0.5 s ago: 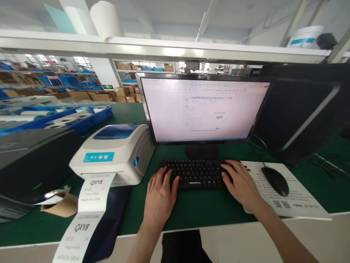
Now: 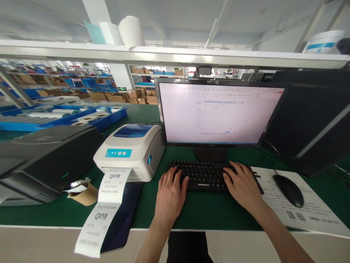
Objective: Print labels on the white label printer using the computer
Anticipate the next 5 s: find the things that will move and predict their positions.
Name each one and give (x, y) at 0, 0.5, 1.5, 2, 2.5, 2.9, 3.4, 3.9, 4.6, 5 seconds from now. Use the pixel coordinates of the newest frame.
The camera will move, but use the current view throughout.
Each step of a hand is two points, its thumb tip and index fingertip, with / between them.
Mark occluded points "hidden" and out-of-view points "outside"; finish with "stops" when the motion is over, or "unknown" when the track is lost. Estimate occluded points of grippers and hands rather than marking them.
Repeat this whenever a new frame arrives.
black computer mouse: (289, 190) (289, 190) (289, 190) (283, 184) stops
right hand: (226, 174)/(224, 169) (253, 179)/(248, 173) (266, 188)/(260, 182) (278, 187)/(279, 174) unknown

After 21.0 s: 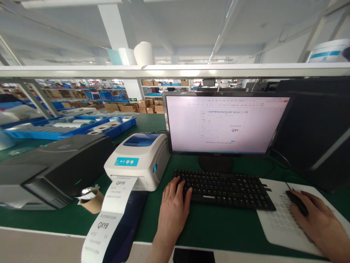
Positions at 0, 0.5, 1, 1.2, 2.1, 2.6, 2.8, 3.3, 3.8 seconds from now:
black computer mouse: hidden hidden (298, 202) (307, 208) (307, 208) (307, 208) (307, 208) (301, 201) (300, 204)

